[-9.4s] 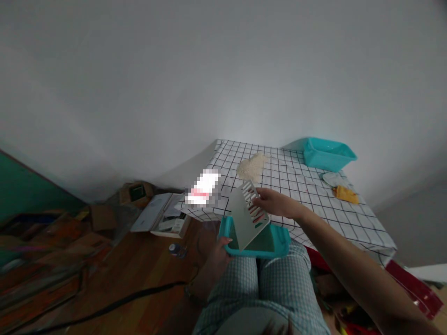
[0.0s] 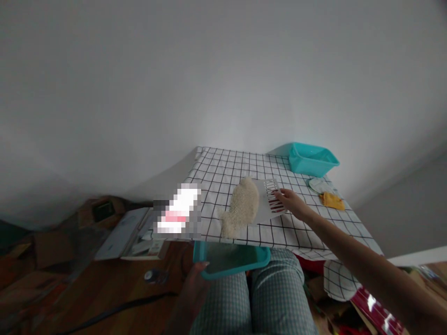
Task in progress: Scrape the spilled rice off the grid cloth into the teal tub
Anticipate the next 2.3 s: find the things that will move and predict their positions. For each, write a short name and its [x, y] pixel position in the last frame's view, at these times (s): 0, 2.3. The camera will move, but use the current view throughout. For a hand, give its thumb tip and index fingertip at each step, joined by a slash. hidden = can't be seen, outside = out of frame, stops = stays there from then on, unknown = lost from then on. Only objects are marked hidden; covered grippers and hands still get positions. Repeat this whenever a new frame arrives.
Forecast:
white booklet with striped lettering: [261, 201] [251, 215]
pile of white rice: [242, 206] [234, 213]
right hand: [274, 193]/[271, 196] [265, 210]/[263, 211]

